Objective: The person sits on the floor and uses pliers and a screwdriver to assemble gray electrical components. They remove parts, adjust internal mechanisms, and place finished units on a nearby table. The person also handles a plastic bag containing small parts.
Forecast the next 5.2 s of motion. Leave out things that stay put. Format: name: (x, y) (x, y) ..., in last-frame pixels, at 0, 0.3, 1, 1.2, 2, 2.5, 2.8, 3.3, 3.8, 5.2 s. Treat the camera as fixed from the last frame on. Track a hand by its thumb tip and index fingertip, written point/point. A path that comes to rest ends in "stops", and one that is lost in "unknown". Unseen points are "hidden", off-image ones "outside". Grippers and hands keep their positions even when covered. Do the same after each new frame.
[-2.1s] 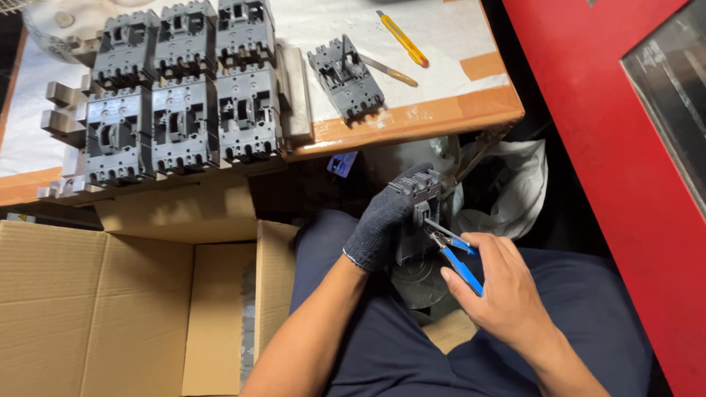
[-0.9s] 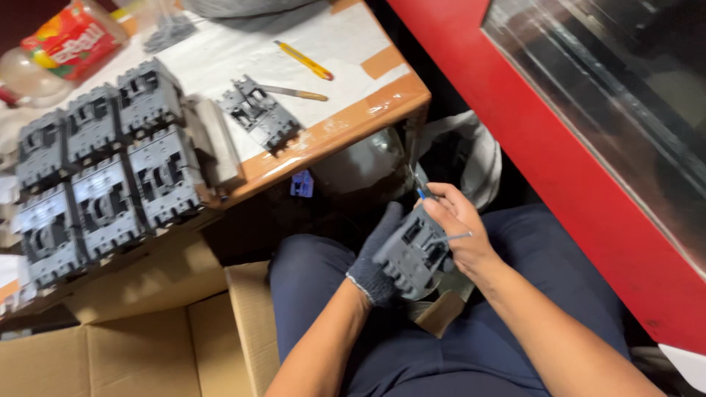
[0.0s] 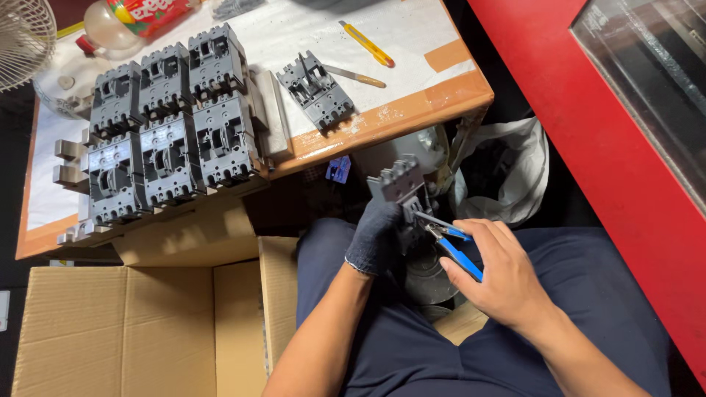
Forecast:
gray plastic breaker housing: (404, 201) (432, 203) (458, 15) (434, 13) (422, 33) stops
gray plastic breaker housing: (316, 93) (316, 93) (316, 93) (316, 93) (414, 165) (442, 244) (409, 220) (411, 219) (423, 215) (403, 208)
blue-handled cutting pliers: (452, 245) (463, 248) (503, 205) (500, 208) (493, 208) (463, 207) (470, 238) (457, 254) (462, 258) (458, 244)
left hand: (407, 193)/(419, 181) (442, 236)/(427, 174) (470, 47)/(440, 19) (447, 30)/(424, 5) (433, 171)/(430, 164) (429, 216)/(449, 199) (379, 197)/(404, 178) (390, 203)/(404, 175) (429, 228)/(425, 187) (379, 198)/(411, 182)
right hand: (444, 262)/(456, 223) (455, 263)/(453, 232) (515, 196)/(499, 198) (510, 199)/(494, 198) (503, 211)/(487, 196) (460, 222)/(450, 205) (458, 257)/(466, 221) (453, 272)/(466, 233) (450, 271)/(454, 238) (449, 263)/(459, 224)

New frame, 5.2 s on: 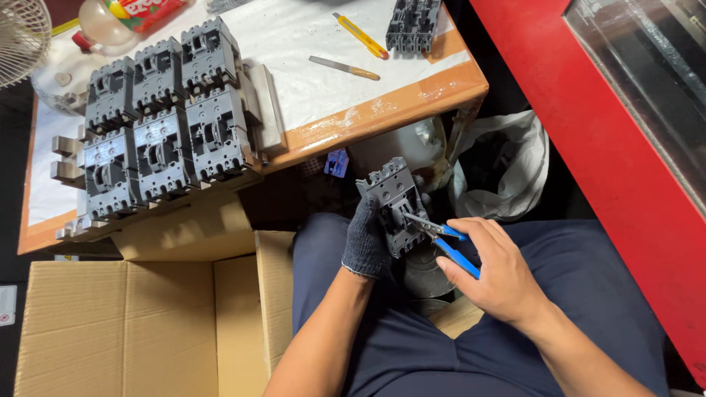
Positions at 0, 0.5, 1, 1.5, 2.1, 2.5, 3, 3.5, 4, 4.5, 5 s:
gray plastic breaker housing: (396, 206) (423, 207) (423, 204) (465, 218) (462, 254) (465, 247) (459, 297) (419, 237) (418, 240) (419, 243) (413, 237)
blue-handled cutting pliers: (450, 243) (455, 252) (506, 216) (489, 190) (489, 199) (480, 205) (458, 226) (447, 299) (430, 299) (431, 299) (456, 269)
left hand: (371, 197)/(404, 180) (437, 233)/(423, 177) (421, 192)/(430, 172) (481, 250)/(445, 184) (463, 242)/(459, 210) (438, 223)/(456, 210) (437, 230)/(486, 260) (389, 210)/(417, 181) (391, 215)/(422, 184) (396, 217)/(426, 188) (385, 210)/(413, 180)
right hand: (441, 263)/(451, 222) (450, 266)/(449, 235) (511, 206)/(500, 199) (496, 205)/(491, 187) (494, 209)/(482, 200) (475, 222)/(477, 194) (448, 251)/(444, 207) (440, 320)/(438, 270) (427, 318)/(424, 271) (430, 319)/(424, 276) (444, 283)/(447, 241)

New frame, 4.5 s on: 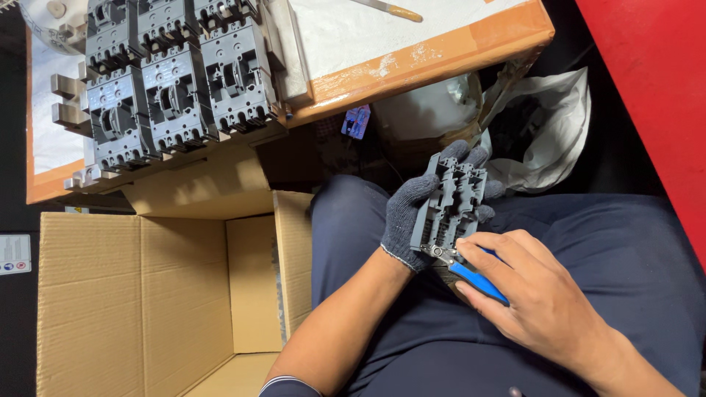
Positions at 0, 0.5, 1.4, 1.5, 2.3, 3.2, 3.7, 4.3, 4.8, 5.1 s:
gray plastic breaker housing: (449, 208) (442, 202) (429, 169) (426, 172) (457, 109) outside (393, 25) (393, 27) (394, 28) (397, 31)
blue-handled cutting pliers: (470, 271) (502, 241) outside stops
metal file with tan handle: (388, 9) (388, 9) outside (369, 1) (497, 141) outside (434, 105) (421, 97) (418, 88) (421, 91)
left hand: (430, 179)/(464, 147) (417, 170)/(450, 138) (404, 144)/(424, 112) (401, 146)/(419, 113) (404, 69)/(448, 63) outside (406, 29)/(401, 10) (409, 31)/(405, 9) (403, 33)/(402, 12) (409, 33)/(403, 10)
right hand: (464, 291)/(464, 246) (483, 255)/(491, 209) (379, 6)/outside (379, 7)/(384, 2) (477, 139)/(480, 103) outside (439, 111)/(430, 128) (431, 114)/(422, 130) (412, 82)/(407, 103) (416, 80)/(409, 102)

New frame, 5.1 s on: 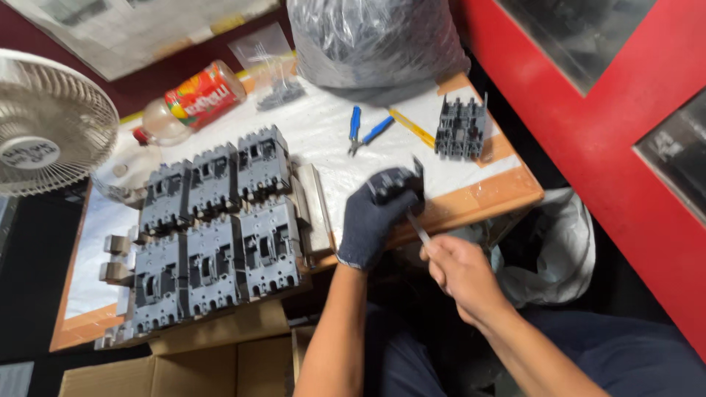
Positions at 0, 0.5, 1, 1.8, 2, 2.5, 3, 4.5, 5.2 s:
gray plastic breaker housing: (398, 190) (398, 187) (393, 190) (493, 313) (498, 337) (419, 196) (420, 190) (412, 184) (356, 186)
metal file with tan handle: (424, 237) (414, 221) (403, 212) (530, 221) (492, 246) (444, 253) (438, 241) (426, 223) (491, 278)
left hand: (408, 194)/(402, 172) (406, 194)/(401, 174) (402, 197)/(402, 178) (404, 297)/(423, 251) (492, 351)/(490, 279) (419, 202)/(418, 172) (423, 201)/(417, 169) (413, 194)/(405, 161) (337, 139)/(286, 124)
right hand: (418, 225)/(414, 242) (418, 229)/(414, 244) (408, 225)/(408, 238) (526, 233)/(518, 247) (494, 270)/(488, 274) (454, 264)/(447, 282) (446, 249)/(440, 266) (427, 226)/(425, 240) (500, 289)/(493, 304)

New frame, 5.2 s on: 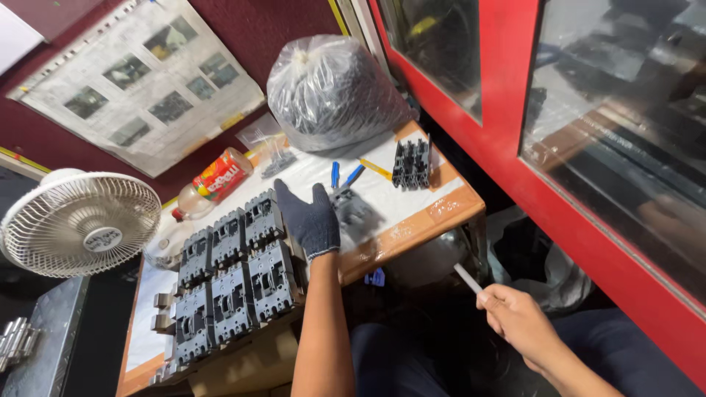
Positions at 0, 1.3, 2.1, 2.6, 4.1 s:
gray plastic breaker housing: (411, 164) (385, 219) (376, 213) (378, 212) (459, 324)
metal file with tan handle: (473, 285) (450, 276) (398, 238) (402, 233) (439, 281)
left hand: (319, 185)/(280, 180) (399, 229)/(394, 201) (387, 220)/(387, 201) (393, 223)/(393, 204) (470, 363)/(443, 302)
right hand: (482, 294)/(479, 309) (458, 286)/(455, 301) (406, 246)/(410, 261) (403, 242)/(408, 254) (453, 301)/(450, 298)

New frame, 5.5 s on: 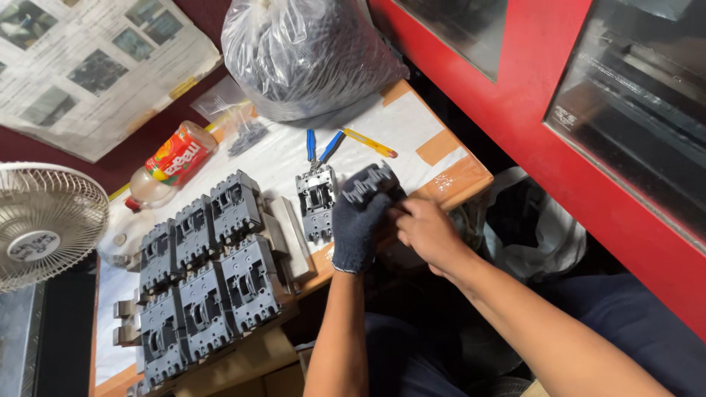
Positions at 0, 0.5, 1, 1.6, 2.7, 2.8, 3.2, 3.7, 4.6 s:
gray plastic breaker housing: (372, 191) (378, 184) (384, 190) (374, 259) (474, 324) (472, 324) (431, 320) (438, 321) (423, 314)
metal file with tan handle: (395, 207) (402, 213) (415, 228) (438, 170) (414, 158) stops
yellow utility knife: (370, 143) (370, 143) (370, 143) (370, 143) (521, 294) (525, 330) (486, 367) (461, 372) (462, 377)
left hand: (389, 197)/(382, 172) (391, 196)/(385, 171) (395, 195)/(383, 166) (385, 270)/(376, 237) (439, 282)/(469, 273) (428, 282)/(466, 282) (400, 302)/(436, 289) (408, 303)/(440, 285) (405, 313)/(428, 279)
right hand: (402, 225)/(402, 234) (405, 218)/(411, 233) (418, 228)/(417, 244) (447, 185)/(449, 186) (496, 310)/(495, 294) (496, 345)/(497, 325) (483, 378)/(480, 363) (465, 378)/(474, 377) (461, 387)/(464, 376)

